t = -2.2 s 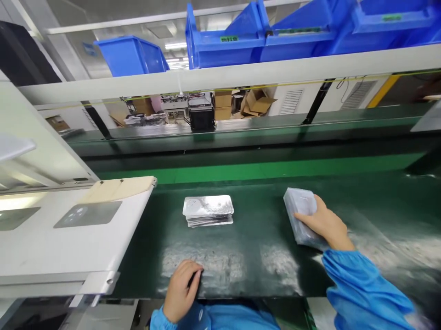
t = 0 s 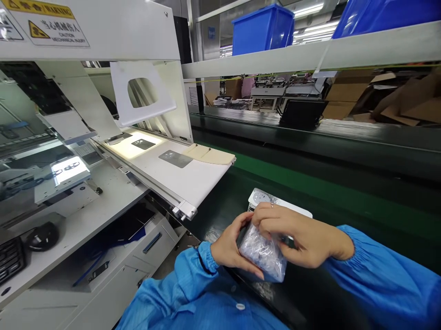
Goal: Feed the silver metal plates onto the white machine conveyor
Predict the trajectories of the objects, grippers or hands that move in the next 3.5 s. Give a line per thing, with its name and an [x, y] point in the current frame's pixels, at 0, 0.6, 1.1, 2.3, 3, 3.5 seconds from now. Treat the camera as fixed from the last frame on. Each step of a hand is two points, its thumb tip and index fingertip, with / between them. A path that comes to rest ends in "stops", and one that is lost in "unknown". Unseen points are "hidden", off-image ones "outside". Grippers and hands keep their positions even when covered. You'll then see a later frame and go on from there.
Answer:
plastic-wrapped pack of plates: [263, 252] [252, 244] [258, 249] [262, 257] [269, 273] hidden
stack of silver metal plates: [279, 204] [279, 204] [279, 204] [279, 204] [279, 204] [275, 215]
left hand: [261, 290]/[256, 212] [237, 268]/[254, 212] [261, 263]/[253, 217] [236, 233]/[239, 238] [242, 268]/[242, 261] unknown
right hand: [277, 245]/[273, 249] [272, 227]/[273, 234] [273, 213]/[273, 226] [285, 244]/[278, 248] [287, 221]/[284, 211] [295, 221]/[287, 213]

